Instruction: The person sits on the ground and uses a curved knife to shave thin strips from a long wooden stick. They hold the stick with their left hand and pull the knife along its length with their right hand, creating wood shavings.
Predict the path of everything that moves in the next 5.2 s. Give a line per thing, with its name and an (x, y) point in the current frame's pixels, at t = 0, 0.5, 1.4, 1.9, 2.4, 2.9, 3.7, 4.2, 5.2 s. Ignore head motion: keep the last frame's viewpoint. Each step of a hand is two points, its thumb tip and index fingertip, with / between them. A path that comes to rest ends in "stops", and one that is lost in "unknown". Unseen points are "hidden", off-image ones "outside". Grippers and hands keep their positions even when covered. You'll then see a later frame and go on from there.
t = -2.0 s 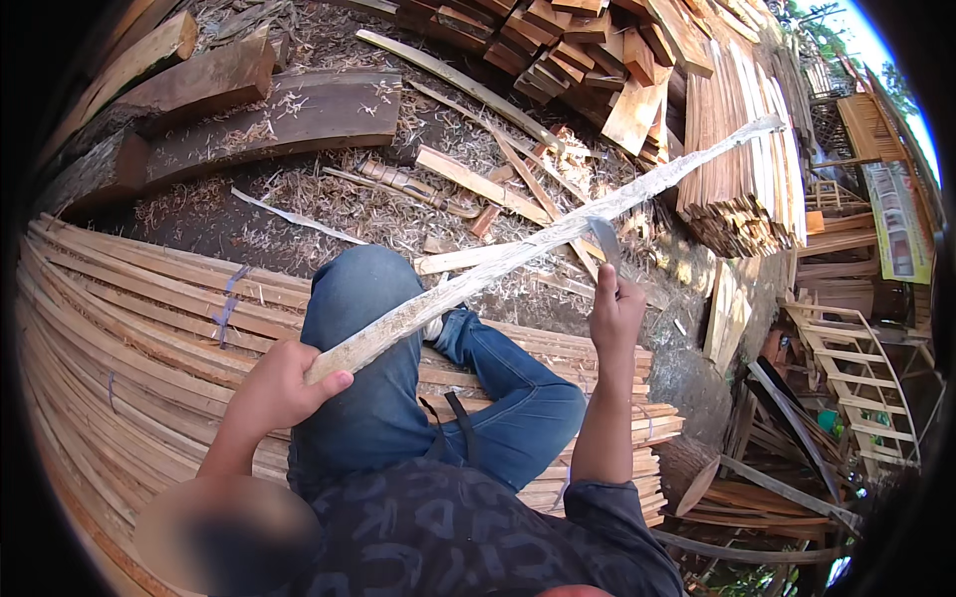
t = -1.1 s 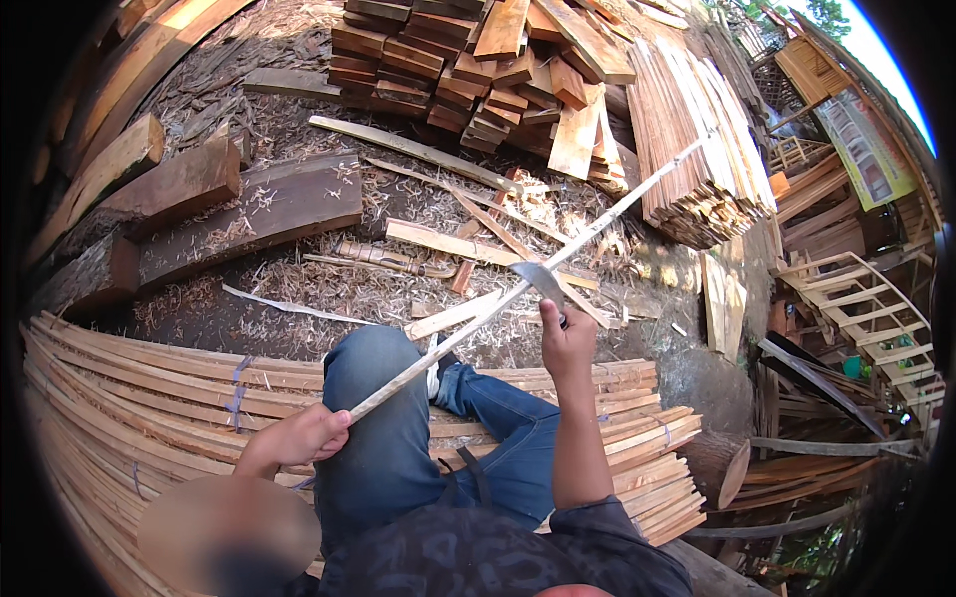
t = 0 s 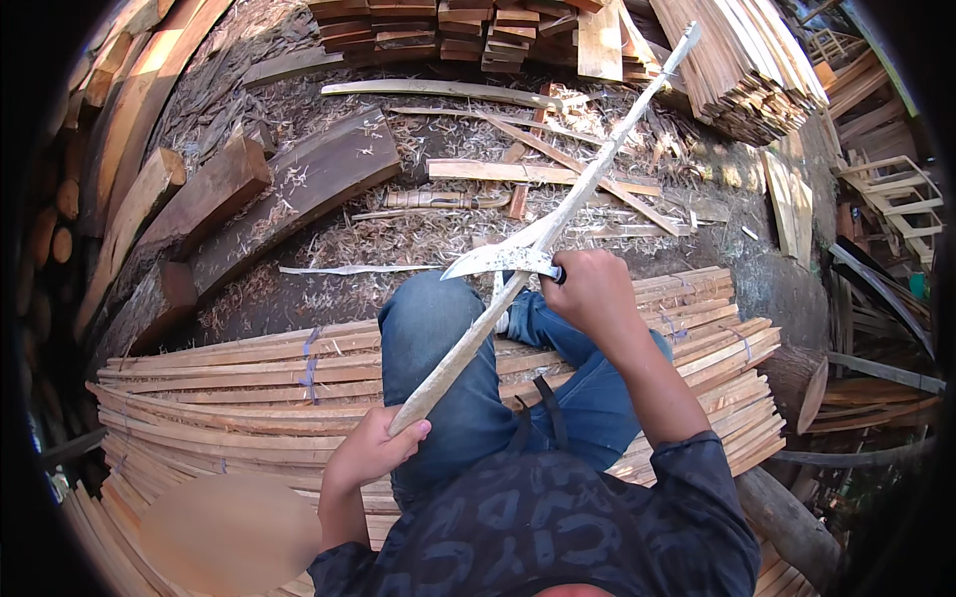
long pale wooden stick: (550, 231) (529, 235) (517, 239) (494, 237) (513, 217) (497, 210) (495, 199) (515, 208) (512, 198)
curved metal knife: (511, 260) (519, 275) (626, 161) (516, 220) (544, 229) (583, 93) (555, 126) (617, 98) (519, 213)
left hand: (426, 425)/(414, 444) (435, 422)/(434, 440) (450, 418)/(449, 437) (450, 412)/(450, 433) (439, 412)/(443, 435) (447, 410)/(448, 432) (458, 403)/(455, 422) (463, 406)/(456, 421) (453, 410)/(450, 421)
right hand: (547, 272)/(557, 270) (554, 275)/(564, 274) (625, 194)/(633, 205) (550, 227)/(555, 218) (563, 234)/(567, 234) (588, 132)/(597, 143) (573, 154)/(583, 159) (625, 132)/(639, 139) (557, 207)/(564, 204)

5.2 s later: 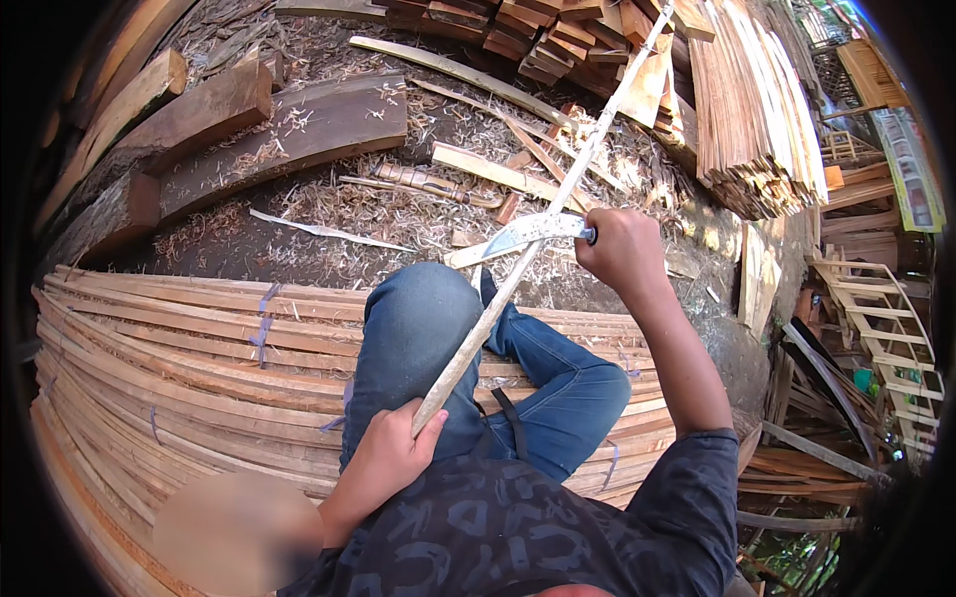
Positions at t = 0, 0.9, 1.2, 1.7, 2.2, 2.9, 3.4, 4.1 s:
long pale wooden stick: (553, 213) (555, 214) (572, 234) (554, 236) (559, 229) (566, 241) stops
curved metal knife: (545, 227) (612, 226) (566, 301) (530, 295) (609, 224) (556, 287) (598, 250) (580, 254)
left hand: (442, 412)/(431, 421) (443, 413)/(434, 426) (432, 427)/(417, 431) (422, 427)/(400, 425) (429, 422)/(409, 420) (438, 423)/(417, 424) (440, 422)/(418, 421) (439, 435)/(418, 422)
right hand: (585, 233)/(591, 232) (608, 255)/(616, 262) (545, 306)/(550, 317) (562, 311)/(575, 311) (619, 253)/(627, 259) (574, 298)/(581, 297) (610, 270)/(616, 271) (609, 266)/(618, 269)

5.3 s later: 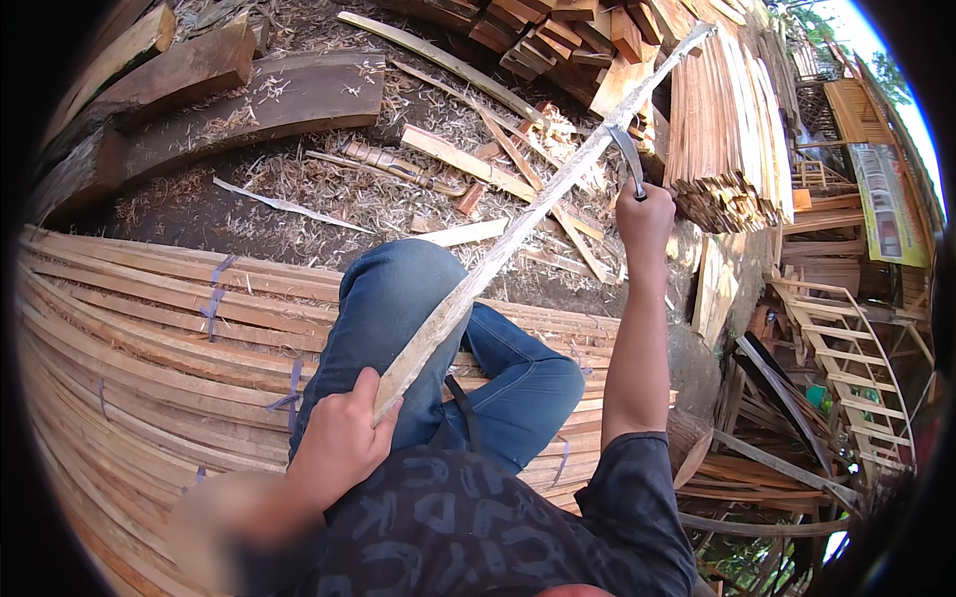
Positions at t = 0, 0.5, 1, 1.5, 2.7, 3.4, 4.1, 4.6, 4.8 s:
long pale wooden stick: (538, 212) (533, 236) (545, 257) (547, 260) (543, 255) (533, 261) (544, 262) (552, 258) (536, 261)
curved metal knife: (630, 158) (514, 330) (581, 294) (597, 262) (711, 284) (515, 298) (624, 239) (602, 254) (584, 251)
left hand: (393, 402)/(371, 401) (409, 411)/(369, 399) (401, 407)/(357, 392) (388, 400)/(348, 383) (389, 395)/(348, 382) (407, 400)/(353, 391) stops
right hand: (631, 181)/(630, 198) (487, 343)/(494, 361) (563, 335)/(556, 323) (604, 298)/(598, 313) (699, 309)/(685, 341) (519, 316)/(557, 331) (610, 261)/(620, 284) (596, 275)/(606, 298) (581, 268)/(603, 293)

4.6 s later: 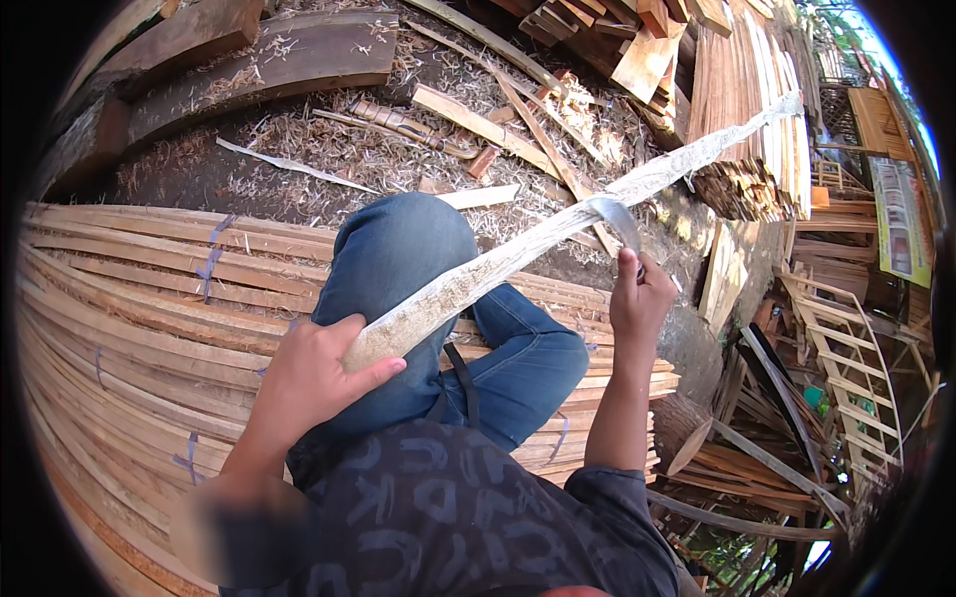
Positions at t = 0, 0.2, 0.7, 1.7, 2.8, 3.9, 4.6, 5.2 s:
long pale wooden stick: (568, 222) (550, 224) (552, 214) (558, 213) (558, 224) (576, 243) (579, 235) (583, 244)
curved metal knife: (621, 224) (602, 219) (622, 208) (539, 273) (550, 252) (555, 281) (611, 241) (611, 264)
left hand: (402, 365)/(352, 358) (400, 367)/(348, 360) (401, 361)/(357, 352) (402, 360)/(349, 351) (377, 374)/(355, 353) (393, 376)/(362, 352) (385, 375)/(358, 352) (377, 377)/(345, 353)
right hand: (614, 245)/(622, 272) (598, 237)/(619, 266) (615, 225)/(636, 254) (535, 283)/(540, 302) (581, 256)/(584, 284) (539, 299)/(559, 320) (619, 259)/(606, 284) (602, 280)/(581, 306)

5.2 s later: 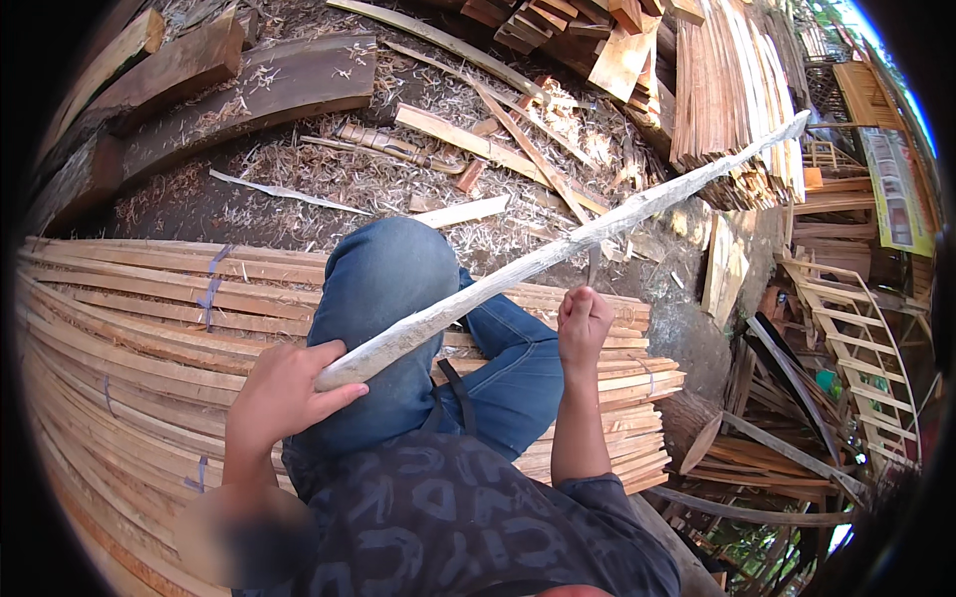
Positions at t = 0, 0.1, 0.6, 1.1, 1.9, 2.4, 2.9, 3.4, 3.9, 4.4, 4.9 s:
long pale wooden stick: (559, 251) (542, 249) (532, 232) (524, 244) (540, 242) (533, 237) (521, 229) (520, 216) (528, 211) stops
curved metal knife: (593, 267) (545, 299) (490, 314) (506, 270) (537, 265) (469, 300) (508, 266) (491, 253) (433, 302) (482, 275) (527, 240)
left hand: (366, 393)/(337, 371) (357, 395)/(334, 377) (346, 391)/(326, 393) (348, 391)/(330, 393) (360, 387)/(340, 388) (360, 388)/(340, 387) (361, 392)/(339, 385) (362, 387)/(341, 381) (366, 384)/(343, 383) (373, 386)/(350, 386) (377, 382)/(351, 383)
right hand: (584, 284)/(568, 311) (542, 309)/(533, 329) (485, 332)/(508, 346) (505, 290)/(548, 304) (526, 287)/(555, 303) (490, 296)/(529, 310) (502, 284)/(542, 301) (484, 278)/(526, 293) (465, 288)/(506, 299) (486, 277)/(509, 290) (509, 255)/(530, 277)

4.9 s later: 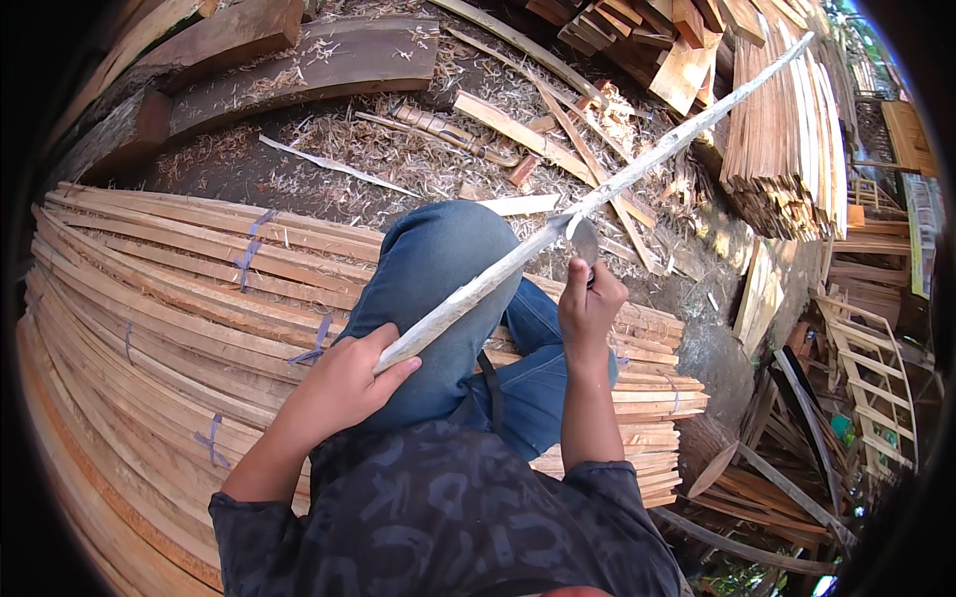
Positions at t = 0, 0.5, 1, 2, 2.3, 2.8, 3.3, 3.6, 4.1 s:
long pale wooden stick: (589, 204) (589, 199) (597, 221) (610, 233) (609, 228) (605, 229) (601, 220) (596, 211) (574, 195)
curved metal knife: (583, 239) (586, 217) (700, 233) (530, 298) (563, 284) (551, 281) (716, 203) (593, 253) (624, 191)
left hand: (416, 362)/(388, 360) (419, 361)/(392, 359) (425, 362)/(396, 359) (430, 352)/(386, 335) (450, 343)/(406, 328) (452, 334)/(406, 321) (451, 331)/(407, 315) (441, 325)/(397, 310) (437, 319)/(393, 305)
right hand: (563, 251)/(580, 276) (549, 253)/(560, 261) (653, 244)/(627, 266) (538, 321)/(565, 342) (570, 296)/(605, 319) (576, 295)/(605, 319) (703, 225)/(694, 267) (616, 265)/(639, 297) (634, 201)/(663, 233)

